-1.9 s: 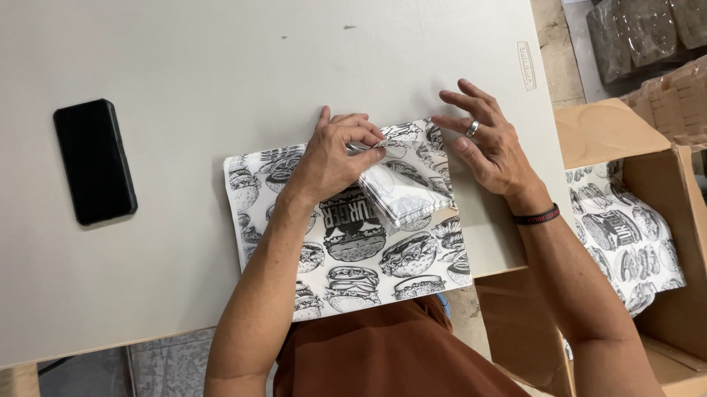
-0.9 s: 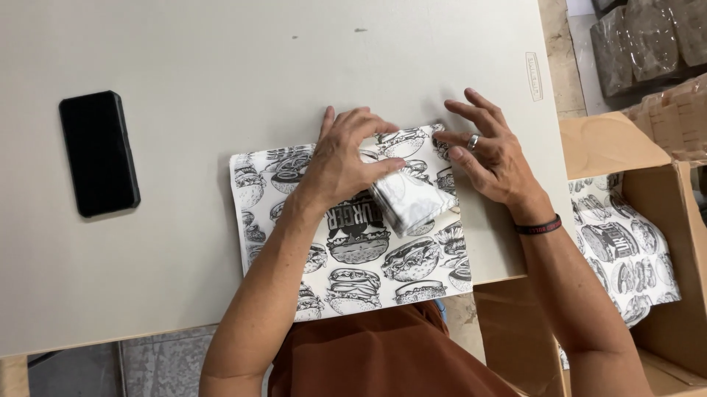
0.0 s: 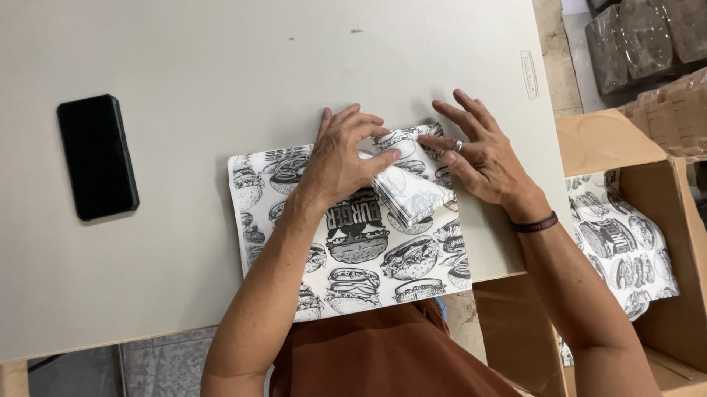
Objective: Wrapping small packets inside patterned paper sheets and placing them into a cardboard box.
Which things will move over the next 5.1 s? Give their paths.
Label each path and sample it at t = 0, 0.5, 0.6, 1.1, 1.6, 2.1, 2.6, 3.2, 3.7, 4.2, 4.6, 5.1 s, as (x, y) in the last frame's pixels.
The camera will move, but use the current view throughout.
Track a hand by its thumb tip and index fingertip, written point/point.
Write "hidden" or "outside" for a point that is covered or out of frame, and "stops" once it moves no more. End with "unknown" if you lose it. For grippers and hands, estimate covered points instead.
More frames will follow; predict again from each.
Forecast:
bundle of burger-print paper sheets: (353, 224) (353, 223) (353, 222) (353, 224) (354, 221) (356, 221) (354, 222) (353, 226) (379, 231) (390, 230) (378, 198) (378, 182)
left hand: (398, 155)/(387, 136) (393, 153)/(386, 154) (398, 141)/(383, 158) (402, 158)/(387, 135) (380, 150)/(377, 161) (400, 152)/(386, 136) (374, 152)/(376, 162) (400, 157)/(386, 148) (380, 160)/(394, 145) (271, 219)/(267, 198) (268, 232)/(260, 203) (259, 206)/(247, 189)
right hand: (443, 157)/(418, 140) (459, 148)/(437, 130) (460, 148)/(436, 130) (442, 156)/(422, 139) (472, 136)/(440, 124) (445, 154)/(421, 139) (457, 145)/(431, 135) (474, 170)/(445, 110) (459, 203)/(451, 191) (504, 200)/(501, 216) (510, 214)/(511, 204) (502, 213)/(500, 207)

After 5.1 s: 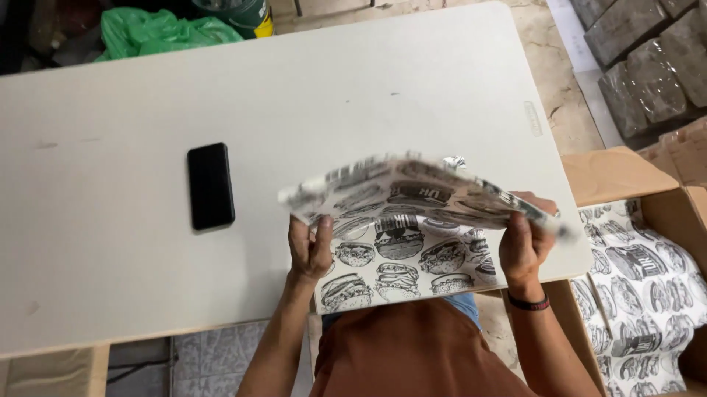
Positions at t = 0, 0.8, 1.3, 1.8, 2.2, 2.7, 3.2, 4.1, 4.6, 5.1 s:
bundle of burger-print paper sheets: (418, 192) outside (651, 340) (684, 345) (684, 345) (665, 345) (663, 342) (675, 345) (668, 342) (655, 341)
left hand: (327, 210)/(318, 200) (686, 228)/(687, 221) (626, 286)/(618, 284) (666, 295)/(653, 282) (641, 284)/(654, 293) (634, 282)/(644, 292) (635, 281)/(651, 274) (645, 288)/(658, 275) (624, 297)/(637, 276) (604, 289)/(607, 266)
right hand: (519, 215)/(517, 212) outside outside outside outside outside (704, 360)/(703, 347) (676, 368)/(666, 365) outside/(703, 338) (706, 345)/(704, 341)

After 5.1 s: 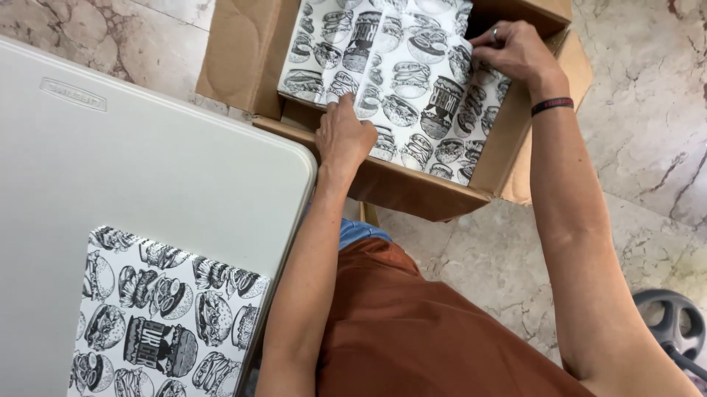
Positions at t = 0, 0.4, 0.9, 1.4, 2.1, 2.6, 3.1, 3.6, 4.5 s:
bundle of burger-print paper sheets: (440, 107) (434, 111) (300, 227) stops
left hand: (364, 125)/(349, 95) (367, 138)/(346, 99) (199, 370)/(191, 360) outside outside outside outside outside (91, 339)/(65, 322)
right hand: (473, 53)/(470, 49) (467, 61)/(462, 53) outside/(217, 392) outside unknown

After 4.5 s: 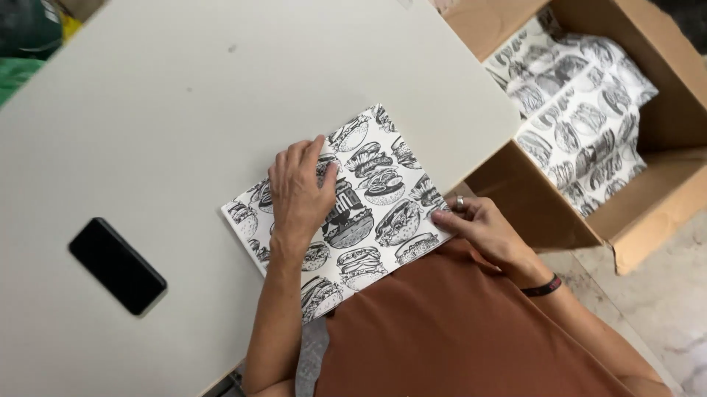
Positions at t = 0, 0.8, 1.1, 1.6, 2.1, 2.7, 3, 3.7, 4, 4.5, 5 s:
left hand: (332, 164)/(321, 139) (300, 143)/(292, 111) (341, 134)/(332, 121) (343, 133)/(334, 119) (322, 138)/(336, 155) (347, 145)/(338, 136) (327, 139)/(338, 154) (342, 147)/(333, 126) (326, 135)/(334, 165) (344, 146)/(333, 129) (341, 138)/(338, 161)
right hand: (433, 215)/(431, 219) (366, 153)/(365, 112) (368, 143)/(364, 115) (371, 141)/(361, 113) (388, 119)/(368, 101) (379, 133)/(358, 108) (389, 119)/(366, 103) (392, 113)/(366, 97) (383, 117)/(363, 112) (377, 129)/(356, 114) (379, 123)/(364, 110)

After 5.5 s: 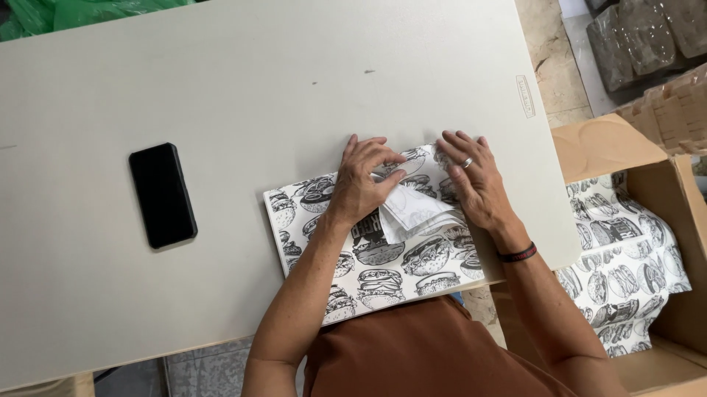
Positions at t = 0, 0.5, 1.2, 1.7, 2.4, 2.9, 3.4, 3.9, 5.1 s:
left hand: (404, 176)/(402, 160) (400, 182)/(399, 189) (409, 183)/(405, 176) (413, 174)/(396, 192) (407, 183)/(403, 178) (410, 178)/(404, 173) (403, 166)/(395, 192) (411, 180)/(404, 154) (388, 168)/(395, 186)
right hand: (450, 166)/(436, 141) (444, 146)/(424, 141) (446, 170)/(428, 157) (451, 159)/(433, 162) (467, 154)/(438, 151) (446, 167)/(426, 159) (457, 159)/(436, 160) (461, 162)/(437, 139) (464, 156)/(441, 150)

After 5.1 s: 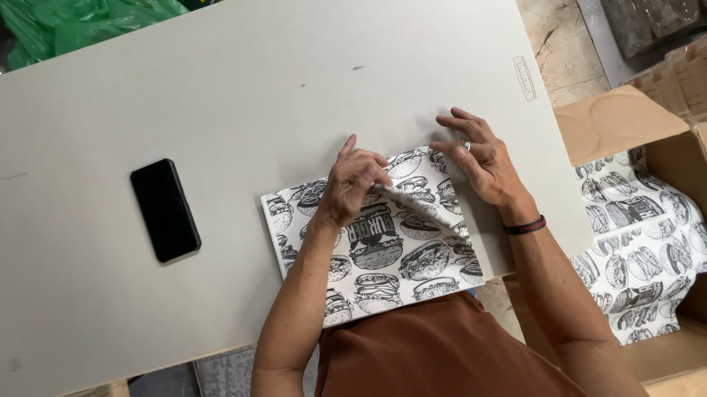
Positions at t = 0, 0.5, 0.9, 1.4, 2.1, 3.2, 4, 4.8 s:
left hand: (377, 168)/(387, 185) (402, 179)/(392, 180) (389, 174)/(388, 179) (403, 180)/(392, 171) (396, 171)/(389, 175) (401, 177)/(395, 172) (394, 179)/(402, 168) (409, 184)/(399, 167)
right hand: (454, 150)/(431, 145) (433, 165)/(417, 151) (452, 153)/(429, 147) (436, 164)/(421, 148) (437, 160)/(420, 153) (435, 167)/(418, 152) (438, 165)/(431, 166) (425, 175)/(435, 180)

